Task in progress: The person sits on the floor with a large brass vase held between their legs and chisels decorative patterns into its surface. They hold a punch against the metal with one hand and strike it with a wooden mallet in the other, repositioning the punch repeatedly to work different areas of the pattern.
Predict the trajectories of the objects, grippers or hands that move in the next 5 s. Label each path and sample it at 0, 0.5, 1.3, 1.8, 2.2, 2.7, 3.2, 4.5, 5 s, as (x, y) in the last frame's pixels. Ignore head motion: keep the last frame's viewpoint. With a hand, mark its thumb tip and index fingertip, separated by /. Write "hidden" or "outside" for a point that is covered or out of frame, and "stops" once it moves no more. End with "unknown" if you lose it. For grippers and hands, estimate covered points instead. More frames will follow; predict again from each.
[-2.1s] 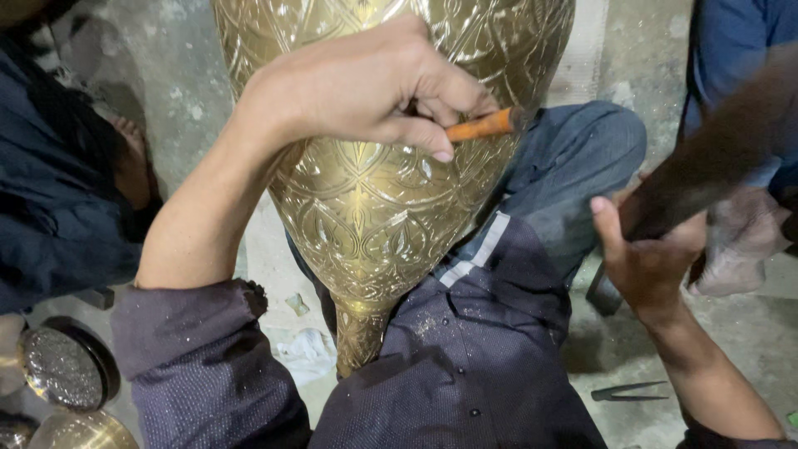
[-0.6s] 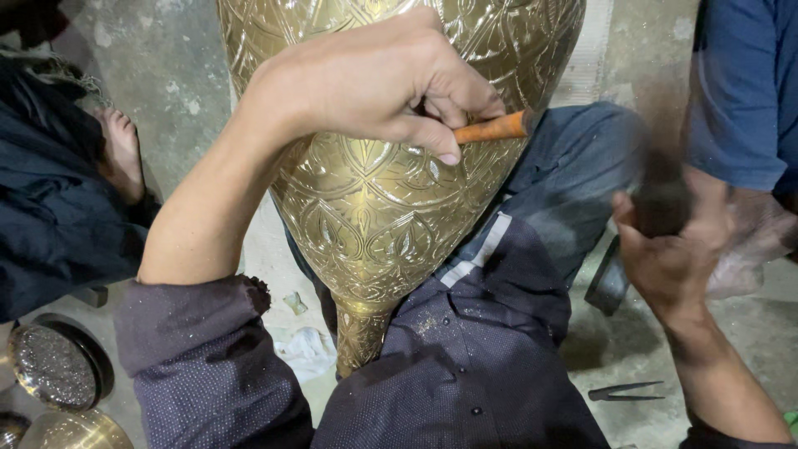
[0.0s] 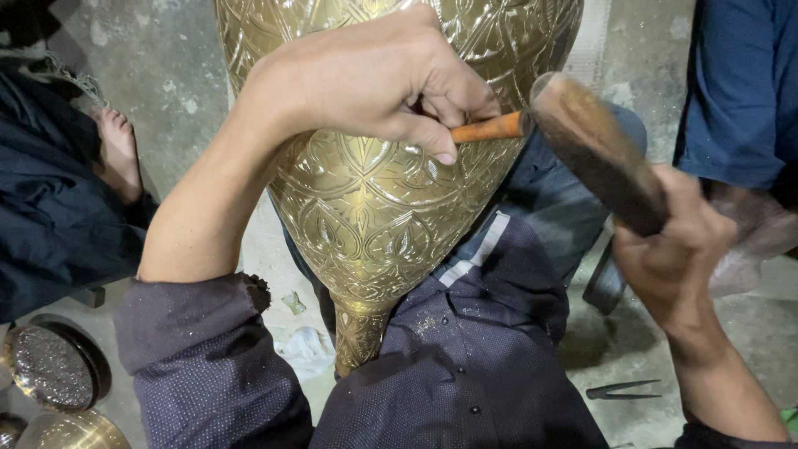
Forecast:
orange-handled metal punch: (484, 130) (483, 129) (437, 31) (495, 120) (492, 130) (499, 126) stops
dark wooden mallet stick: (598, 156) (633, 167) (616, 163) (560, 182) (622, 196) (591, 159) (639, 169) (632, 173) (678, 169)
left hand: (447, 164)/(471, 123) (449, 165)/(478, 123) (436, 90)/(440, 45) (466, 151)/(497, 104) (464, 160)/(494, 124) (473, 159)/(506, 119) (479, 156)/(518, 116) (476, 156)/(515, 114) (472, 159)/(502, 118)
right hand: (620, 194)/(648, 188) (627, 190)/(687, 180) (584, 216)/(618, 191) (544, 229)/(582, 194) (592, 211)/(644, 176) (609, 197)/(654, 175) (601, 194)/(652, 173) (603, 195)/(651, 176) (616, 207)/(636, 202)

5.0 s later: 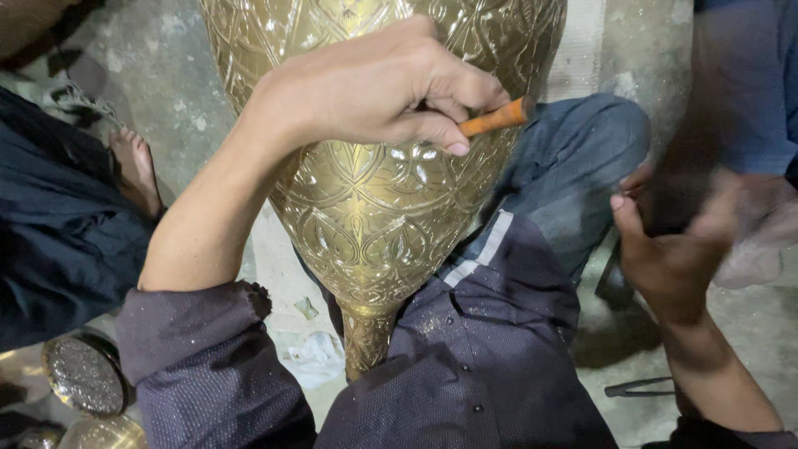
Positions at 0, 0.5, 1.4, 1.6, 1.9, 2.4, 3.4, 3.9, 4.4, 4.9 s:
orange-handled metal punch: (491, 121) (486, 122) (221, 76) (219, 91) (220, 97) (288, 88) (476, 83) (481, 78) (476, 79) (472, 72)
dark wooden mallet stick: (683, 156) (695, 159) (563, 179) (590, 176) (585, 171) (560, 173) (610, 110) (665, 115) (602, 116) (650, 97)
left hand: (465, 158)/(493, 117) (464, 160)/(496, 111) (261, 101)/(249, 74) (260, 111)/(242, 87) (260, 117)/(244, 94) (328, 119)/(307, 113) (463, 123)/(504, 58) (464, 121)/(503, 55) (459, 126)/(492, 63) (459, 123)/(490, 61)
right hand: (621, 198)/(642, 191) (618, 194)/(665, 175) (549, 225)/(574, 193) (546, 220)/(573, 196) (527, 213)/(547, 205) (519, 209)/(532, 197) (630, 179)/(676, 164) (631, 191)/(672, 171) (655, 181)/(688, 146) (656, 177)/(696, 129)

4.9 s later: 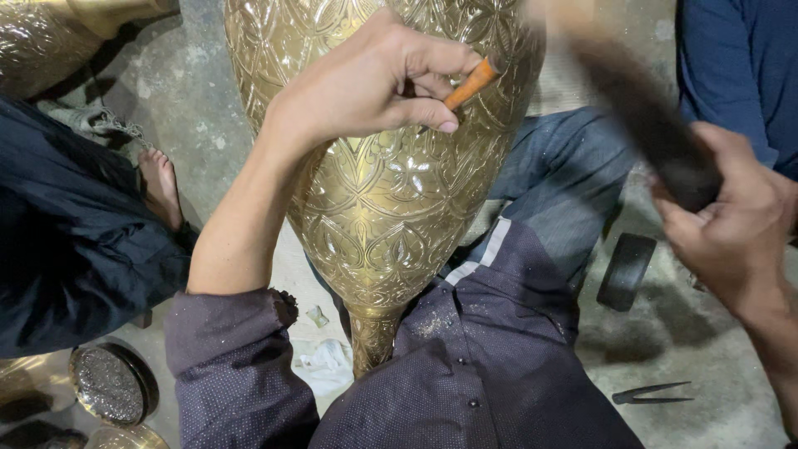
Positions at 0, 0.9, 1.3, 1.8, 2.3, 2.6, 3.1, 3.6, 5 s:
orange-handled metal punch: (466, 89) (469, 77) (465, 72) (464, 68) (465, 66) (459, 65) (457, 61) (456, 60) (442, 63)
dark wooden mallet stick: (636, 106) (686, 105) (660, 90) (736, 74) (734, 93) (685, 74) (763, 65) (760, 56) (693, 65)
left hand: (456, 134)/(483, 78) (463, 121)/(485, 66) (462, 121)/(475, 65) (465, 116)/(473, 62) (467, 111)/(483, 45) (463, 113)/(473, 52) (459, 106)/(469, 46) (463, 100)/(476, 47) (451, 101)/(439, 71)
right hand: (646, 180)/(680, 134) (674, 180)/(713, 138) (685, 174)/(722, 107) (691, 156)/(738, 115) (725, 159)/(744, 100) (724, 140)/(756, 77) (722, 143)/(764, 69) (726, 141)/(767, 73) (761, 126)/(762, 43)

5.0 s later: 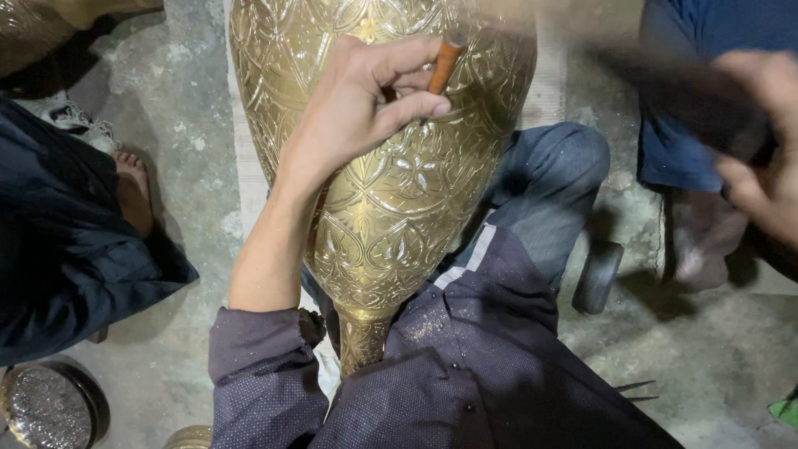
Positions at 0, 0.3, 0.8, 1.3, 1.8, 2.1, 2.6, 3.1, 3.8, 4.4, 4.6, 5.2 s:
orange-handled metal punch: (443, 69) (438, 74) (433, 72) (432, 71) (426, 79) (364, 36) (455, 101) (457, 103) (458, 104) (461, 105) (478, 114) (477, 115)
dark wooden mallet stick: (661, 85) (637, 68) (738, 73) (718, 69) (726, 83) (630, 103) (566, 158) (695, 185) (674, 133) (596, 143) (562, 155) (631, 156)
left hand: (450, 105)/(439, 76) (449, 113)/(431, 87) (446, 110)/(432, 86) (444, 106)/(428, 80) (441, 114)/(420, 95) (411, 72)/(399, 56) (446, 137)/(476, 87) (447, 140)/(475, 81) (447, 140)/(473, 82) (454, 143)/(480, 90) (470, 152)/(475, 106) (462, 150)/(494, 104)
right hand: (718, 141)/(719, 67) (724, 142)/(715, 64) (722, 140)/(715, 65) (721, 142)/(723, 87) (681, 142)/(732, 57) (649, 181)/(675, 134) (569, 225)/(594, 193) (621, 204)/(665, 186) (623, 194)/(659, 162) (632, 211)/(649, 182) (584, 224)/(605, 188) (610, 214)/(639, 201)

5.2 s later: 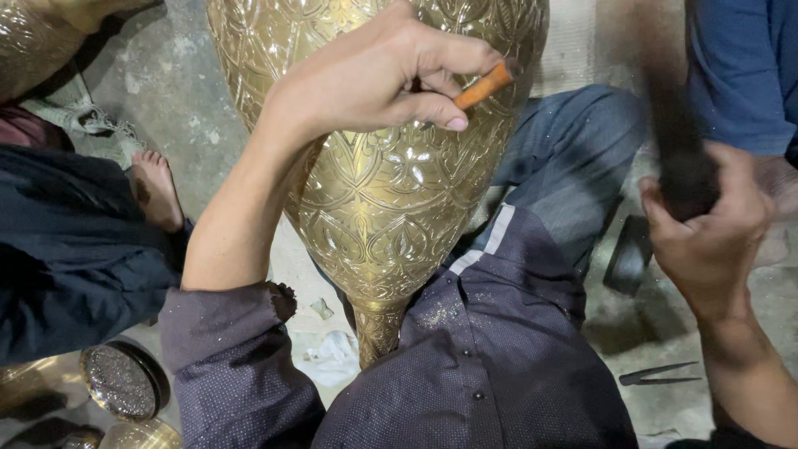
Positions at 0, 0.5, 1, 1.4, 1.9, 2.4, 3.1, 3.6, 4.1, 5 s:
orange-handled metal punch: (481, 89) (484, 86) (481, 82) (450, 74) (487, 93) (485, 95) (485, 96) (485, 95) (487, 92) (466, 81)
dark wooden mallet stick: (671, 118) (673, 136) (598, 132) (575, 146) (583, 133) (603, 129) (698, 129) (628, 130) (675, 146) (593, 117)
left hand: (466, 130)/(500, 75) (467, 131)/(503, 75) (465, 118)/(492, 57) (451, 116)/(456, 54) (481, 133)/(500, 81) (482, 136)/(498, 81) (479, 135)/(500, 83) (475, 131)/(503, 82) (478, 132)/(494, 85) (466, 122)/(469, 71)
right hand: (645, 187)/(679, 170) (628, 193)/(665, 172) (639, 198)/(664, 172) (566, 211)/(592, 187) (593, 207)/(618, 171) (640, 200)/(684, 167) (638, 198)/(674, 161) (649, 205)/(675, 169) (652, 196)/(688, 172) (618, 187)/(638, 139)

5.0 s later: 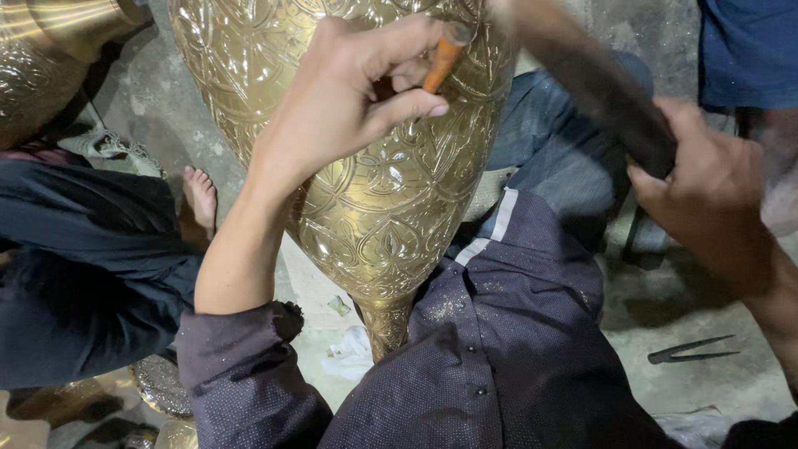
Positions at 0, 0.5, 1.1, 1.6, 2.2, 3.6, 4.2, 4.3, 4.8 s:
orange-handled metal punch: (441, 65) (450, 66) (468, 94) (459, 97) (473, 91) (468, 99) (468, 99) (469, 99) (470, 117)
dark wooden mallet stick: (592, 85) (575, 104) (560, 119) (698, 120) (585, 147) (660, 132) (695, 128) (597, 132) (689, 155)
left hand: (448, 108)/(442, 54) (456, 110)/(457, 70) (454, 131)/(483, 83) (450, 135)/(483, 83) (459, 127)/(478, 84) (459, 137)/(471, 88) (461, 139)/(478, 92) (461, 138)/(474, 92) (460, 152)/(476, 107)
right hand: (627, 158)/(643, 103) (679, 132)/(690, 80) (586, 184)/(614, 150) (651, 178)/(683, 160) (614, 216)/(640, 181) (634, 191)/(667, 158) (648, 201)/(680, 165) (641, 202)/(661, 166) (593, 213)/(619, 208)

